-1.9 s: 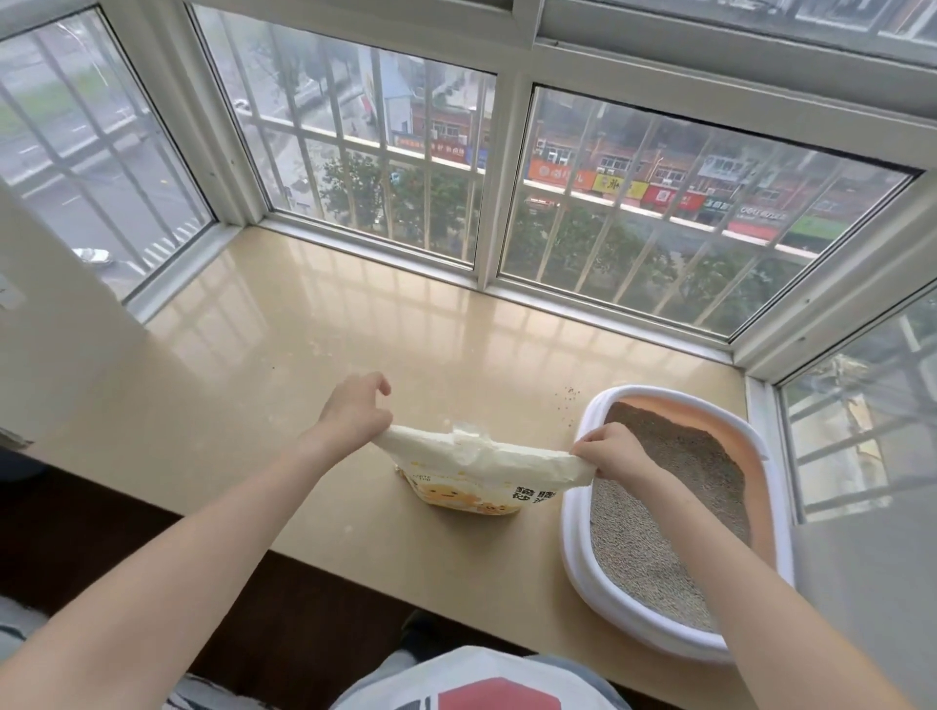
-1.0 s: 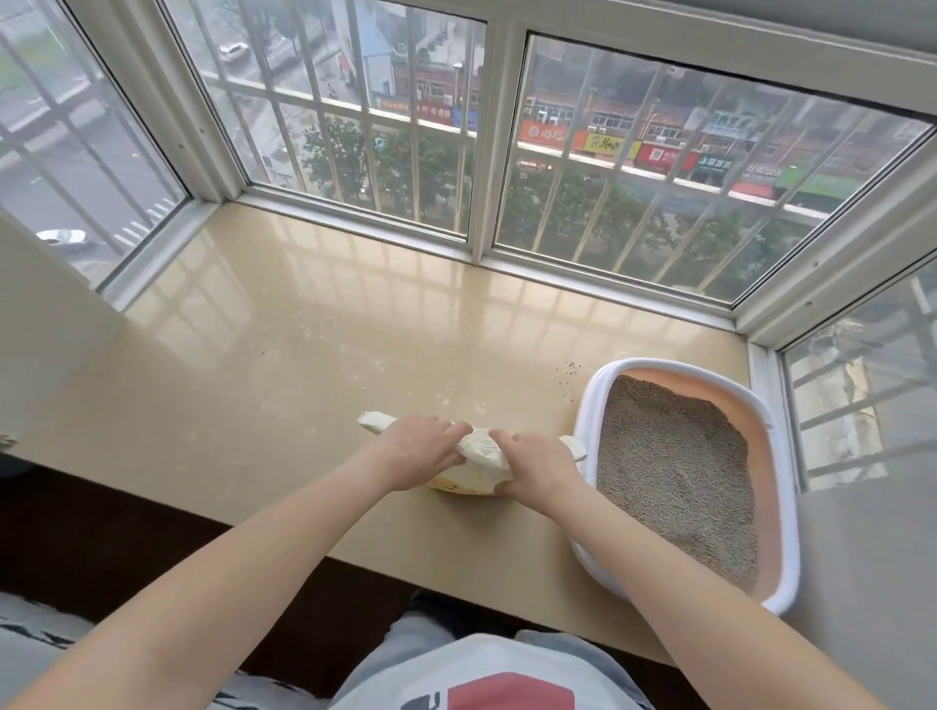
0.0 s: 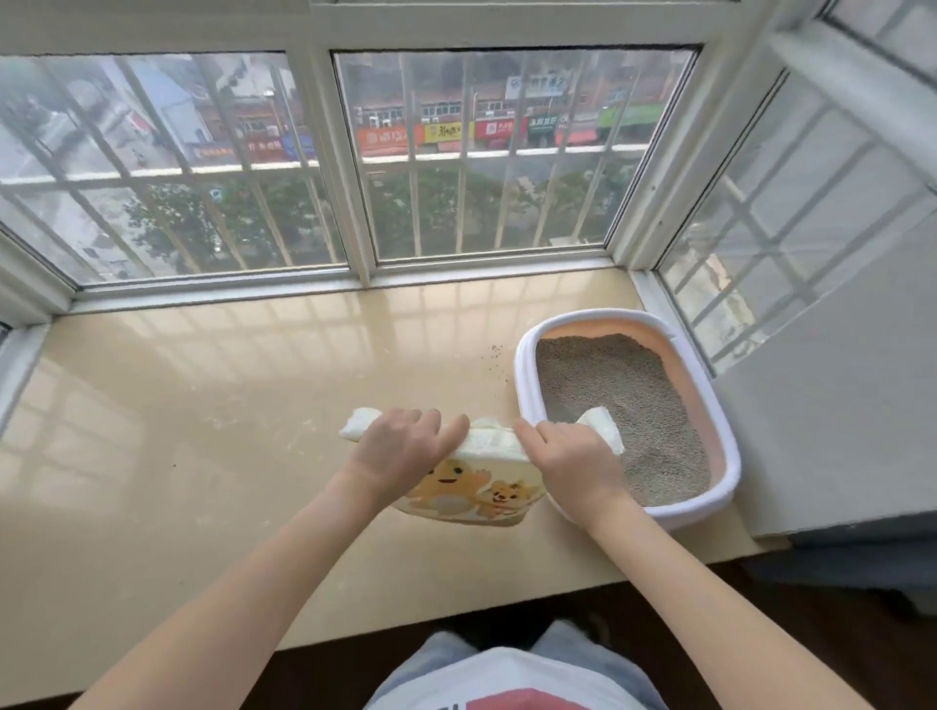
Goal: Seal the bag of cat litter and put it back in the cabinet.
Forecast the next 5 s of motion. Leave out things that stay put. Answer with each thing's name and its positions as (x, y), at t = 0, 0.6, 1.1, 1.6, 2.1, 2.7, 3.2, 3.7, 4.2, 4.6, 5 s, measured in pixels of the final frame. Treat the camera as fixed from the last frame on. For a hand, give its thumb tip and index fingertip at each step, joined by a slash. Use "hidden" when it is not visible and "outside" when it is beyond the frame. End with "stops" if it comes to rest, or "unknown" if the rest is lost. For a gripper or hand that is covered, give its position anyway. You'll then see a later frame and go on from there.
cream cat litter bag with cartoon print: (473, 476) (763, 554) outside outside outside hidden hidden hidden hidden hidden hidden
left hand: (392, 442)/(436, 427) (740, 479)/(749, 485) outside outside outside unknown
right hand: (562, 444)/(534, 437) (892, 563)/(872, 561) outside outside outside unknown

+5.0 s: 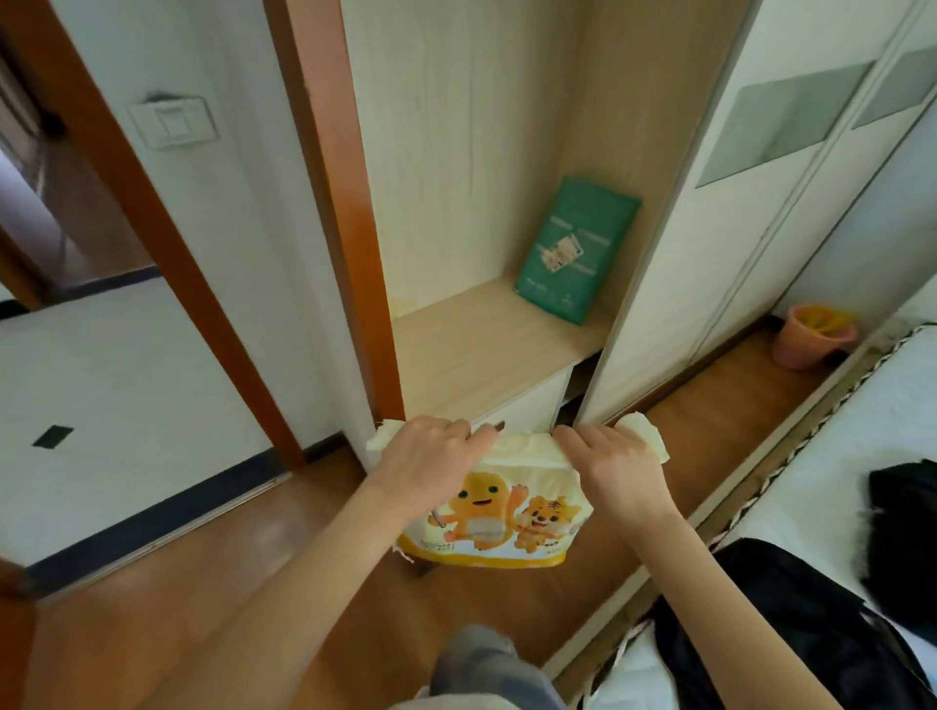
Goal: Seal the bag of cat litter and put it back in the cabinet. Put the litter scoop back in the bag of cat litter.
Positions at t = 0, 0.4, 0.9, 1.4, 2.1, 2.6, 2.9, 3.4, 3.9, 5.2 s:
cream cat litter bag with cartoon print: (498, 499) (510, 366) (511, 307) (476, 282) (436, 280) (404, 300) (387, 318) (381, 323) (392, 298) (455, 298)
left hand: (432, 463)/(462, 448) (452, 354)/(478, 339) (460, 326)/(478, 305) (429, 291)/(447, 273) (399, 279)/(407, 269) (384, 302)/(378, 297) (374, 330)/(368, 328) (366, 326)/(354, 327) (377, 287)/(354, 278) (517, 517)/(484, 556)
right hand: (604, 472)/(570, 446) (587, 335)/(565, 333) (566, 292)/(539, 288) (527, 265)/(502, 260) (470, 261)/(448, 258) (390, 273)/(383, 285) (366, 296)/(362, 309) (353, 300)/(344, 311) (375, 271)/(347, 257) (496, 461)/(447, 484)

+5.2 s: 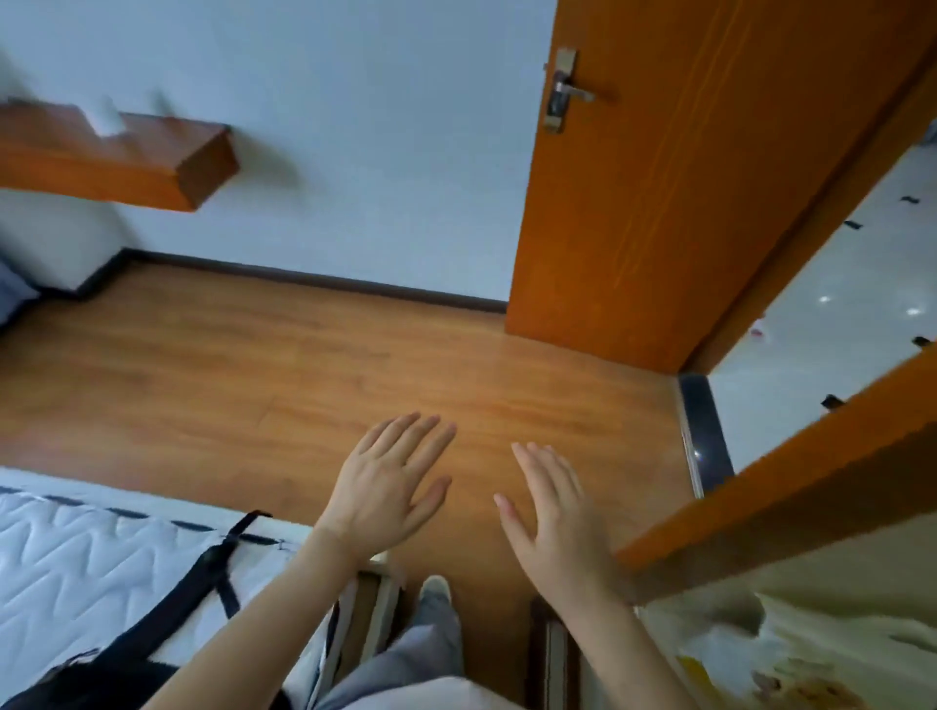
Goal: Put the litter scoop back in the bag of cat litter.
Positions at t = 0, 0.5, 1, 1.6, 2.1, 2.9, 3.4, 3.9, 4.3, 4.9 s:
left hand: (447, 476)/(447, 428) (285, 298)/(271, 277) (223, 217)/(198, 214) (22, 216)/outside outside outside outside outside outside outside
right hand: (501, 494)/(516, 445) (331, 289)/(337, 260) (276, 196)/(269, 183) (87, 173)/(73, 161) outside outside outside outside outside outside

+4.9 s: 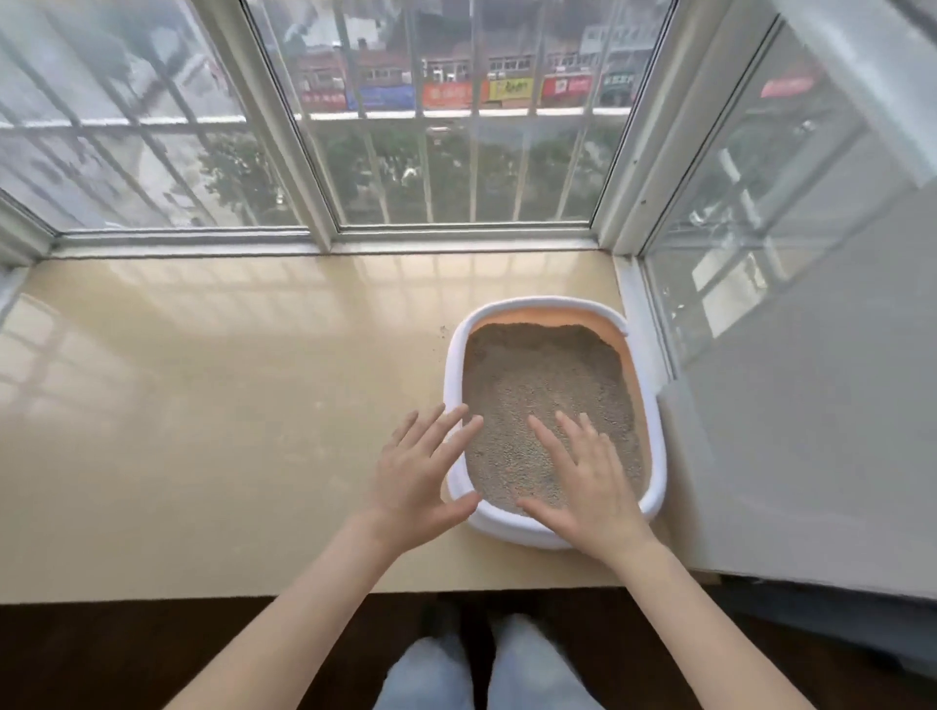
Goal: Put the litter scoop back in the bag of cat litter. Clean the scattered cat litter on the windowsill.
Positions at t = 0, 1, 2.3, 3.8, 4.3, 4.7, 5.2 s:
white and orange litter box: (552, 417) (548, 407) (554, 302) (574, 310) stops
left hand: (481, 491)/(478, 418) (542, 517)/(516, 516) (552, 371)/(531, 376) (450, 423)/(451, 425) (441, 423)/(440, 425) (449, 421)/(447, 427) (430, 441)/(430, 446)
right hand: (517, 497)/(535, 418) (558, 521)/(568, 522) (565, 369)/(574, 379) (468, 432)/(476, 412) stops

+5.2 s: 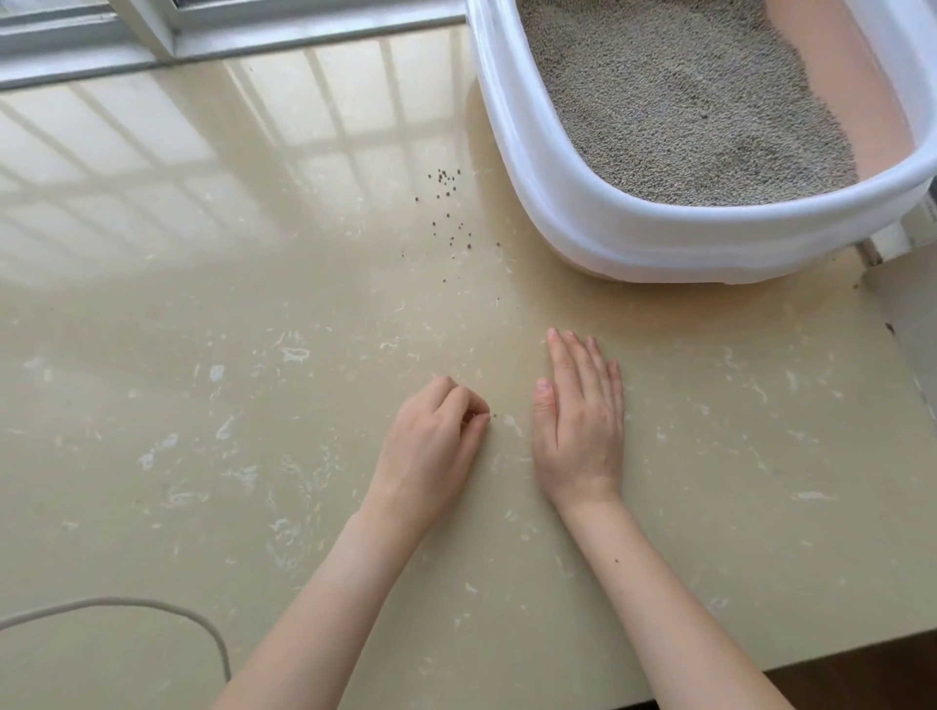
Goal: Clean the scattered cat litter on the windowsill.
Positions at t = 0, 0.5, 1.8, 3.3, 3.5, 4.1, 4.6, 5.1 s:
left hand: (479, 412)/(476, 420) (508, 389)/(496, 403) (436, 275)/(436, 272) (479, 241)/(476, 243) (490, 261)/(488, 255) (552, 307)/(545, 325) (393, 253)/(390, 250) (445, 249)/(442, 263)
right hand: (549, 378)/(557, 332) (551, 376)/(558, 334) (527, 272)/(494, 267) (549, 294)/(497, 271) (547, 294)/(497, 271) (548, 295)/(496, 278) (546, 293)/(491, 273) (552, 295)/(500, 268)

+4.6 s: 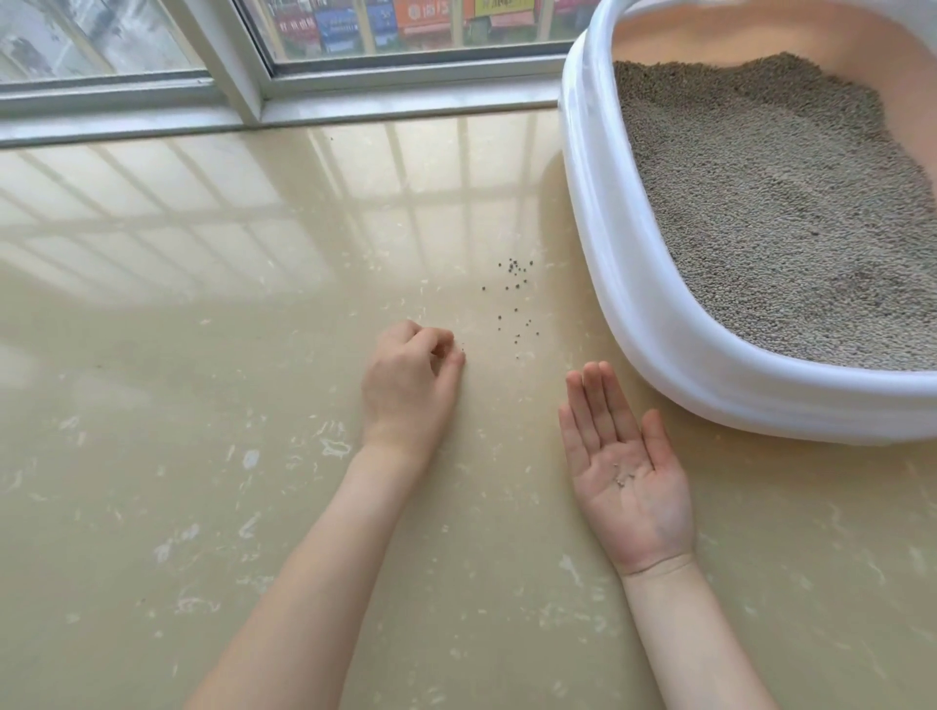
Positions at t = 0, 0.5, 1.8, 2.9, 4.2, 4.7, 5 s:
small bunch of litter granules: (622, 477) (629, 481) (630, 480) (581, 411) stops
left hand: (454, 348)/(450, 344) (512, 353)/(505, 364) (535, 389)/(538, 402) (471, 269)/(469, 277) (453, 194)/(452, 203) (427, 165)/(423, 169) (427, 162)/(419, 163)
right hand: (618, 412)/(557, 381) (626, 415)/(569, 378) (623, 415)/(571, 379) (562, 355)/(524, 331) (570, 351)/(521, 319) (574, 350)/(524, 318) (567, 356)/(518, 326)

